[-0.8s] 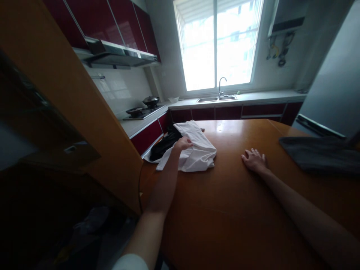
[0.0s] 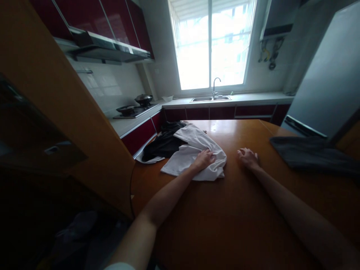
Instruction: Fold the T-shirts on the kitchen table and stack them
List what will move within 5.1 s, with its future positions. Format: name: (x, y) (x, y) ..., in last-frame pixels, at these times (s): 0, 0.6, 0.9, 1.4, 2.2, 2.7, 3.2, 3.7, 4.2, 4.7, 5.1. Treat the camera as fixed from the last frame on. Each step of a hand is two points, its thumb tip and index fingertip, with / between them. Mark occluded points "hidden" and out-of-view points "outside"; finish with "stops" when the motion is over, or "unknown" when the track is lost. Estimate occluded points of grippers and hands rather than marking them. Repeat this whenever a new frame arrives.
white T-shirt: (196, 154) (218, 179) (213, 187) (208, 200) (208, 190) (208, 192) (206, 191) (207, 193) (204, 193) (220, 96) (218, 135)
left hand: (215, 160)/(215, 154) (208, 142)/(208, 140) (202, 142)/(202, 142) (211, 151)/(212, 148) (191, 136)/(195, 137) (197, 144)/(200, 136) unknown
right hand: (239, 151)/(239, 150) (228, 156)/(226, 153) (216, 172)/(213, 170) (227, 155)/(227, 150) (258, 150)/(255, 150) (242, 153)/(242, 147) (267, 154)/(258, 153) (268, 151)/(266, 151) (250, 170)/(247, 167) (254, 92)/(257, 86) (251, 146)/(244, 143)

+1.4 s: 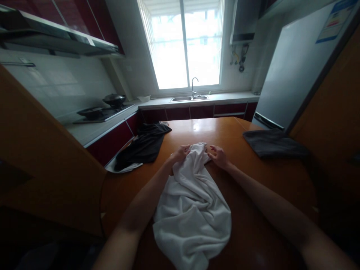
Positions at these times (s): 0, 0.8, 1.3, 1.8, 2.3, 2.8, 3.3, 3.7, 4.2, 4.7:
white T-shirt: (192, 201) (192, 191) (191, 192) (190, 192) (189, 195) (187, 195) (196, 96) (198, 135) (199, 145) (199, 160)
left hand: (192, 152)/(193, 148) (170, 138)/(174, 139) (177, 145)/(180, 137) unknown
right hand: (207, 154)/(207, 149) (234, 146)/(231, 146) (220, 150)/(220, 144) (241, 148)/(234, 148) (241, 145)/(240, 146) (228, 165)/(226, 163) (226, 92)/(228, 87) (228, 142)/(222, 140) (246, 156)/(234, 154) (246, 184)/(240, 185)

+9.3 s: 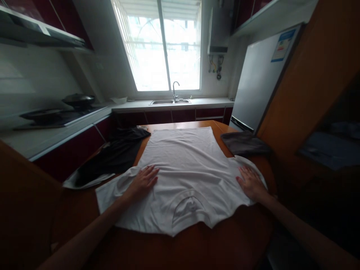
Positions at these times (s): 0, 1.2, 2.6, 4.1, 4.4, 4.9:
white T-shirt: (183, 169) (181, 174) (186, 178) stops
left hand: (157, 177)/(159, 170) (109, 189)/(103, 193) (159, 193)/(164, 178) (158, 148)/(156, 145) (157, 145)/(155, 141) (160, 139)/(156, 136)
right hand: (238, 177)/(239, 168) (258, 167)/(259, 168) (220, 182)/(215, 171) (213, 149)/(214, 143) (207, 141)/(210, 137) (200, 133)/(205, 130)

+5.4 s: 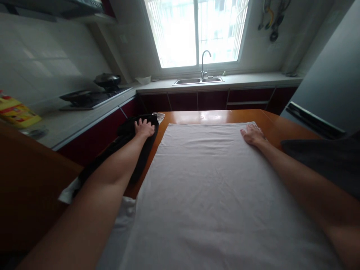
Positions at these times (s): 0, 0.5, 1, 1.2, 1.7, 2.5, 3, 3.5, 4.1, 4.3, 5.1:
white T-shirt: (217, 187) (218, 189) (218, 200) (218, 200) (218, 200) (218, 200) (218, 200) (218, 200) (218, 200) (218, 200) (222, 201)
black T-shirt: (127, 144) (124, 155) stops
left hand: (157, 126)/(153, 125) (172, 129)/(172, 124) (185, 136)/(183, 128) (196, 194)/(199, 172) outside outside outside outside/(194, 250) outside/(192, 254) outside/(168, 247) (61, 257)/(58, 253)

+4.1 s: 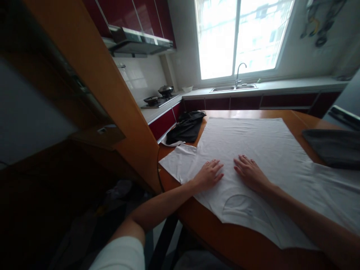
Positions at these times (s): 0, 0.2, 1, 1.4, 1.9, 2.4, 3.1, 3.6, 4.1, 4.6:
left hand: (223, 175)/(225, 166) (213, 163)/(215, 156) (165, 160)/(163, 160) (166, 156)/(164, 156) (218, 153)/(219, 147) (207, 146)/(209, 146) (211, 146)/(211, 146) (212, 147)/(213, 147) (215, 150)/(218, 145) (208, 164)/(209, 154)
right hand: (235, 167)/(234, 161) (235, 167)/(234, 161) (236, 168)/(234, 162) (236, 168)/(234, 161) (236, 167)/(234, 160) (234, 169)/(230, 164) (227, 178)/(226, 181) (234, 172)/(227, 173) (227, 180)/(220, 175) (226, 181)/(219, 175)

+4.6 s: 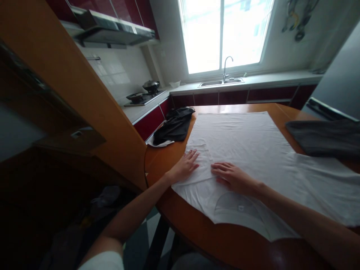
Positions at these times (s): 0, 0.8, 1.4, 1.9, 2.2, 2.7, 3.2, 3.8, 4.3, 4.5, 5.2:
white T-shirt: (236, 157) (236, 157) (236, 157) (236, 157) (236, 157) (236, 157) (236, 157) (232, 153) (230, 150) (235, 151) (227, 151)
left hand: (198, 163)/(199, 153) (186, 168)/(188, 159) (203, 152)/(199, 144) (209, 145)/(207, 138) stops
right hand: (217, 179)/(210, 174) (217, 179)/(210, 174) (216, 179)/(210, 173) (215, 178)/(210, 172) (215, 178)/(211, 171) (215, 176)/(211, 170) (217, 174)/(212, 166) unknown

